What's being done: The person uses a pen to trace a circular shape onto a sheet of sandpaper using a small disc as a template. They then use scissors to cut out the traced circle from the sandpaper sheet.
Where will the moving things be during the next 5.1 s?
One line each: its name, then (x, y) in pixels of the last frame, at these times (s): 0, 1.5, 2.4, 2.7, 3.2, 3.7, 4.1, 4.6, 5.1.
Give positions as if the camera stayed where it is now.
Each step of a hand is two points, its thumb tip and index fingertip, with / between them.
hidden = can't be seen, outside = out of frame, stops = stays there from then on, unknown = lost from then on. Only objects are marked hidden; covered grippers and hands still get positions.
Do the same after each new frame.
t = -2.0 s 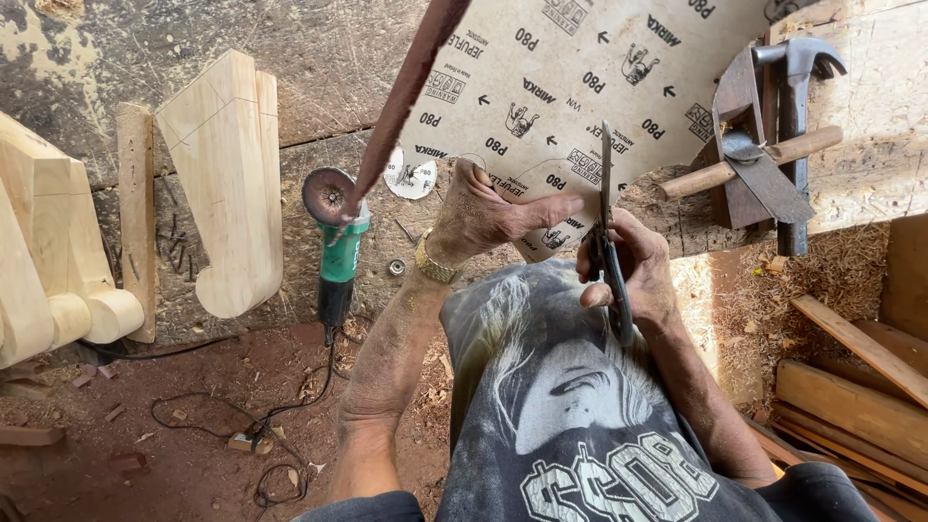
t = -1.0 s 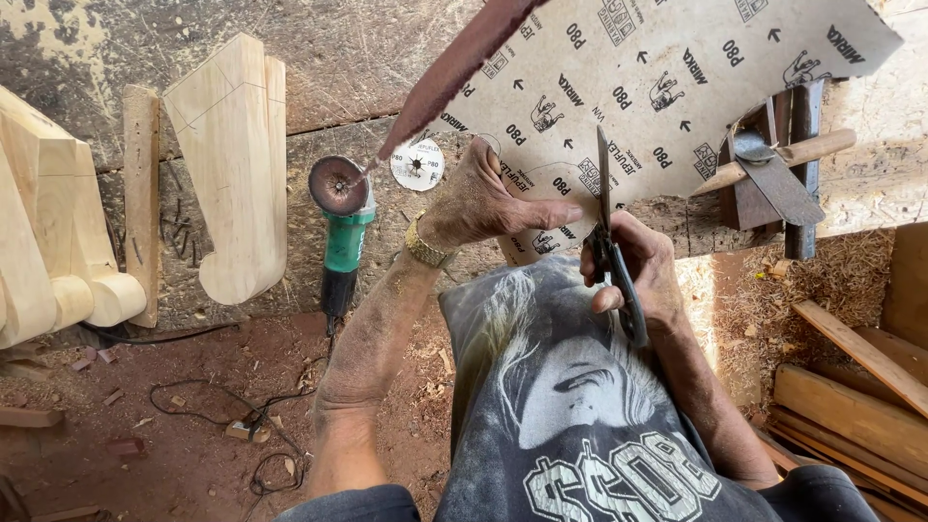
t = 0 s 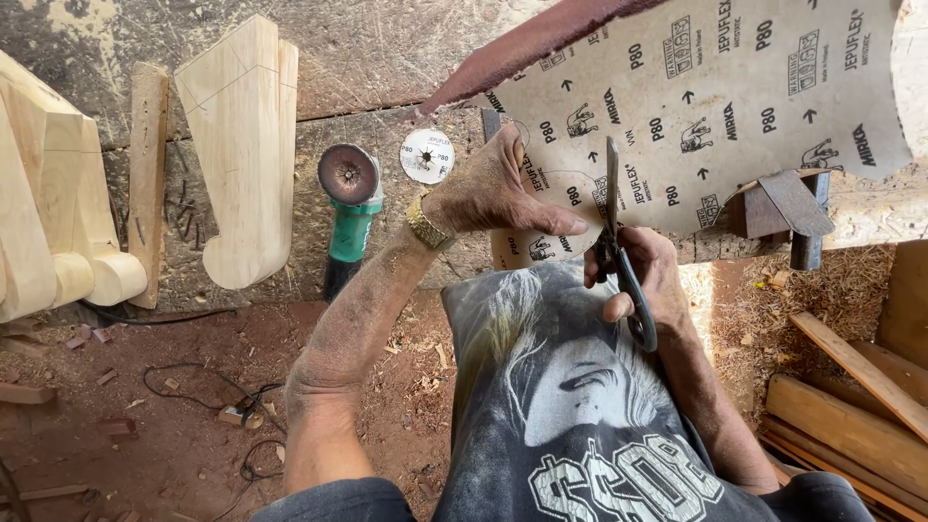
black-handled scissors: (615, 246) (591, 225) (570, 219) (569, 219) (566, 227) (564, 227) (564, 231) (580, 218) (577, 175)
large P80 sandpaper sheet: (682, 116) (656, 106) (616, 91) (617, 89) (630, 102) (628, 105) (633, 110) (639, 87) (635, 55)
left hand: (570, 233)/(534, 161) (533, 137)/(513, 122) (521, 60)/(507, 108) (516, 55)/(504, 107) (515, 55)/(500, 108) (530, 64)/(500, 117) (531, 66)/(498, 118) (543, 103)/(500, 97) (528, 171)/(498, 141)
right hand: (613, 313)/(595, 253) (581, 266)/(572, 229) (586, 262)/(551, 240) (577, 267)/(550, 243) (559, 274)/(552, 245) (565, 285)/(554, 249) (559, 289)/(555, 253) (574, 271)/(558, 242) (592, 222)/(550, 216)

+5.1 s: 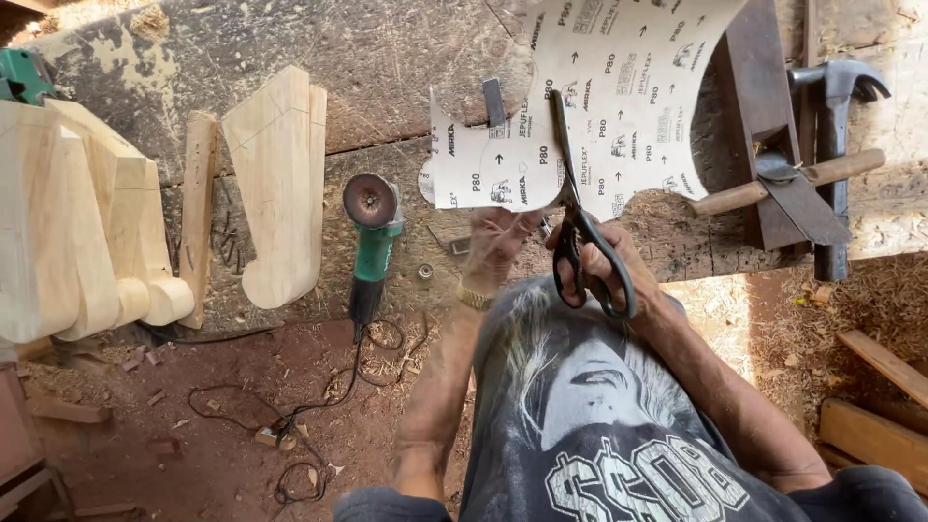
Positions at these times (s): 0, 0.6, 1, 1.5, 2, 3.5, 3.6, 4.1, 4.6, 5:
black-handled scissors: (573, 210) (573, 219) (562, 240) (552, 241) (565, 239) (573, 240) (574, 243) (572, 238) stops
large P80 sandpaper sheet: (624, 101) (653, 111) (625, 114) (628, 141) (653, 137) (662, 179) (661, 186) (655, 167) (663, 158) (671, 152)
left hand: (530, 207)/(503, 180) (549, 231)/(543, 205) (542, 266)/(505, 189) (519, 186)/(517, 182) (525, 170)/(510, 160) (536, 183)/(524, 163) (534, 180)/(513, 170) (536, 174)/(526, 168) (538, 160)/(529, 162) (544, 166)/(536, 159)
right hand: (586, 253)/(552, 248) (584, 274)/(553, 259) (569, 299)/(546, 271) (535, 291)/(528, 265) (567, 276)/(540, 270) (560, 298)/(556, 256) (557, 300)/(556, 257) (565, 281)/(551, 261) (569, 275)/(544, 258) (569, 277)/(538, 263)

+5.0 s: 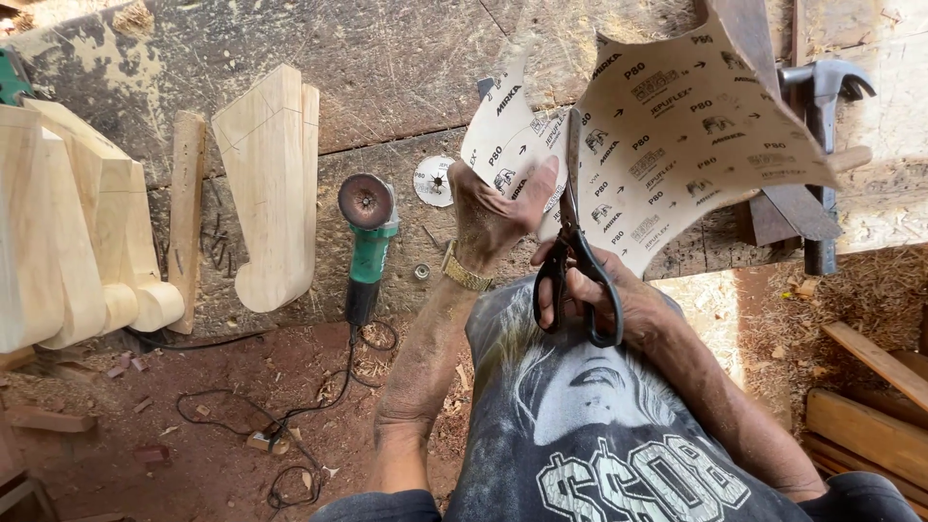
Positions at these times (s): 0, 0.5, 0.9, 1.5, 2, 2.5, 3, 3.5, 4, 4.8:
black-handled scissors: (570, 229) (566, 231) (576, 230) (582, 229) (584, 229) (600, 220) (596, 222) (596, 220) (597, 226) (595, 231)
large P80 sandpaper sheet: (682, 145) (679, 161) (674, 179) (673, 189) (674, 185) (682, 187) (671, 195) (667, 195) (660, 216) (644, 222)
left hand: (549, 157)/(539, 150) (547, 166)/(534, 178) (553, 166)/(545, 170) (555, 175)/(552, 170) (558, 176)/(548, 173) (577, 176)/(571, 172) (574, 187)/(564, 184) (570, 192)/(563, 186) (569, 203)/(565, 194) (559, 216)/(556, 198)
right hand: (575, 274)/(539, 259) (549, 276)/(537, 246) (574, 256)/(550, 245) (564, 267)/(562, 244) (577, 271)/(564, 239) (590, 263)/(574, 234) (590, 274)/(573, 235) (578, 269)/(573, 236) (584, 276)/(576, 236) (577, 281)/(576, 239)

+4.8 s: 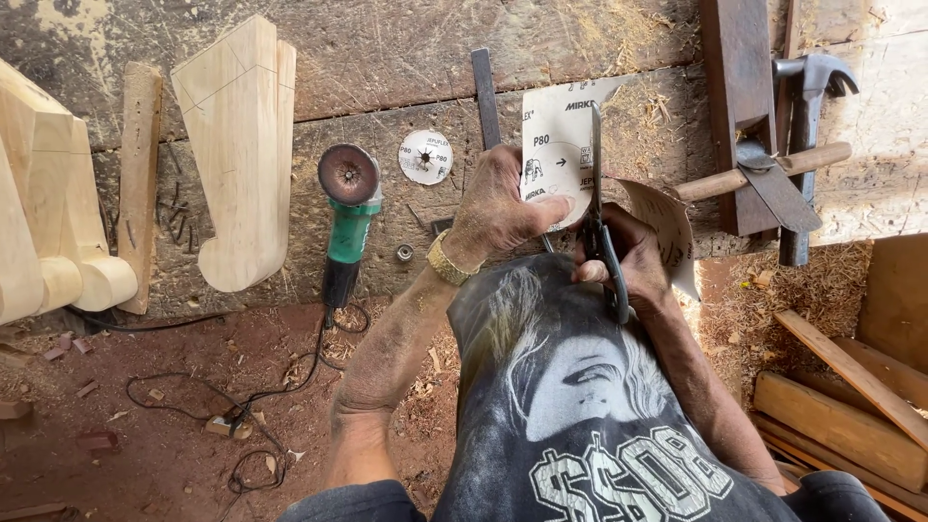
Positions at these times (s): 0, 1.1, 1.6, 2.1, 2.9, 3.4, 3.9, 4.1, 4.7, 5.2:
black-handled scissors: (597, 220) (592, 233) (595, 237) (623, 196) (620, 201) (616, 206) (618, 212) stops
large P80 sandpaper sheet: (652, 215) (641, 192) (636, 190) (669, 171) (678, 181) (679, 185) (677, 188) (677, 185) (686, 167) (677, 150)
left hand: (564, 205)/(560, 185) (551, 222)/(563, 189) (548, 230)/(560, 199) (602, 188)/(485, 114) (601, 146)/(574, 156) (601, 155)/(576, 158) (604, 163)/(578, 168) (608, 165)/(581, 170) (615, 151)/(603, 143) (602, 148)/(589, 153)
right hand: (578, 273)/(576, 228) (575, 287)/(576, 239) (582, 293)/(579, 242) (599, 251)/(590, 208) (596, 267)/(597, 206) (588, 272)/(593, 215) (601, 283)/(597, 217) (595, 278)/(598, 218) (609, 283)/(596, 216) (600, 285)/(601, 202)

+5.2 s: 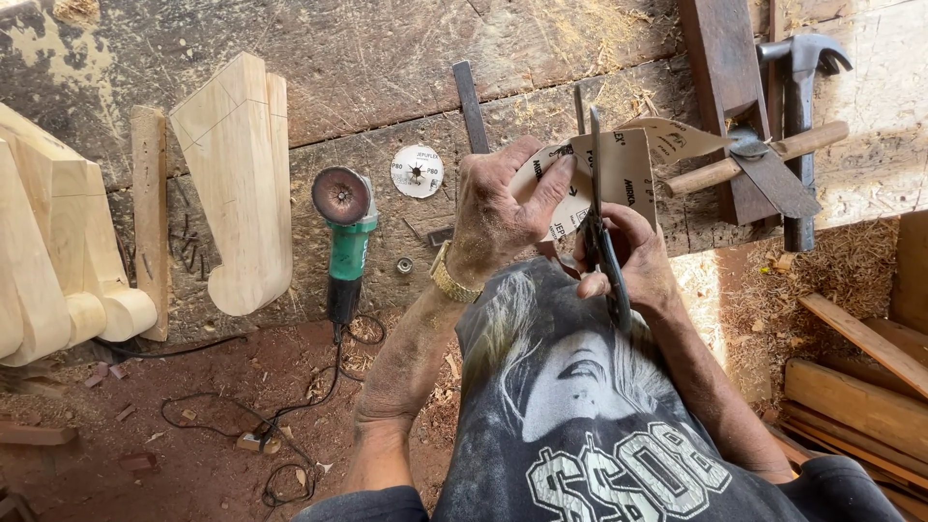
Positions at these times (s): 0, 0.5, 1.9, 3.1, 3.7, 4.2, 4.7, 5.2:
black-handled scissors: (599, 220) (596, 224) (593, 234) (591, 233) (583, 220) (613, 196) (623, 146) (571, 179)
large P80 sandpaper sheet: (645, 157) (638, 159) (627, 164) (612, 150) (613, 160) (636, 139) (642, 132) (464, 137)
solid round sandpaper disc: hidden hidden (548, 213) (538, 222) (534, 211) (527, 180) (518, 134) (421, 164)
left hand: (572, 161)/(561, 165) (572, 170)/(556, 173) (568, 201)/(578, 171) (565, 219)/(568, 206) (552, 216)/(563, 194) (532, 178)/(525, 158) (536, 134)/(528, 115) (422, 145)/(411, 136)
right hand: (587, 291)/(586, 208) (579, 290)/(580, 220) (586, 298)/(580, 196) (581, 298)/(578, 230) (579, 286)/(577, 233) (623, 254)/(580, 213) (627, 197)/(643, 115) (565, 222)/(552, 191)

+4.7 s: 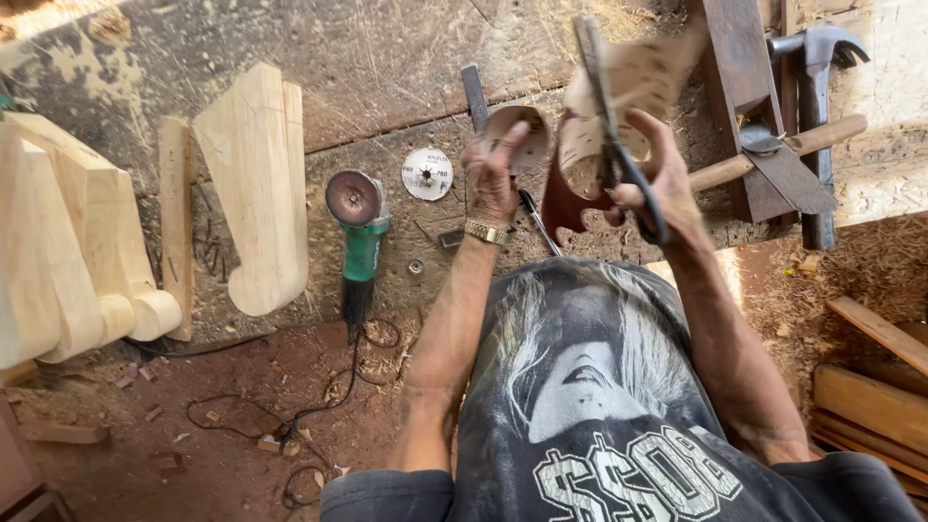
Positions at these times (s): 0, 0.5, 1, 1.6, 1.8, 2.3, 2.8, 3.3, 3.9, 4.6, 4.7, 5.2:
black-handled scissors: (612, 145) (565, 178) (590, 183) (582, 194) (581, 195) (583, 197) (586, 202) (587, 201) (643, 152) (617, 200) stops
large P80 sandpaper sheet: (616, 123) (454, 134) (454, 134) (454, 134) (454, 134) (454, 134) (454, 134) (454, 134) (454, 134) (453, 181) (530, 133) (743, 169)
solid round sandpaper disc: (515, 138) (421, 165) (523, 167) (531, 167) (530, 169) (534, 173) (534, 177) (537, 178) (475, 275) (443, 243) (444, 231) (461, 215)
left hand: (531, 137)/(524, 120) (422, 147)/(412, 140) (543, 144)/(534, 139) (557, 150)/(549, 145) (556, 150)/(544, 145) (559, 155)/(547, 146) (560, 159)/(550, 147) (565, 167)/(556, 152) (482, 269)/(471, 258) (436, 237)/(418, 232) (437, 235)/(420, 229) (493, 252)/(452, 239)
right hand: (615, 192)/(632, 116) (559, 218)/(548, 190) (586, 247)/(564, 195) (576, 256)/(565, 205) (575, 258)/(565, 205) (576, 258)/(568, 211) (572, 259)/(571, 209) (571, 256)/(572, 212) (632, 190)/(664, 166) (607, 125)/(611, 129) (702, 116)/(695, 122) (845, 194)/(846, 188)

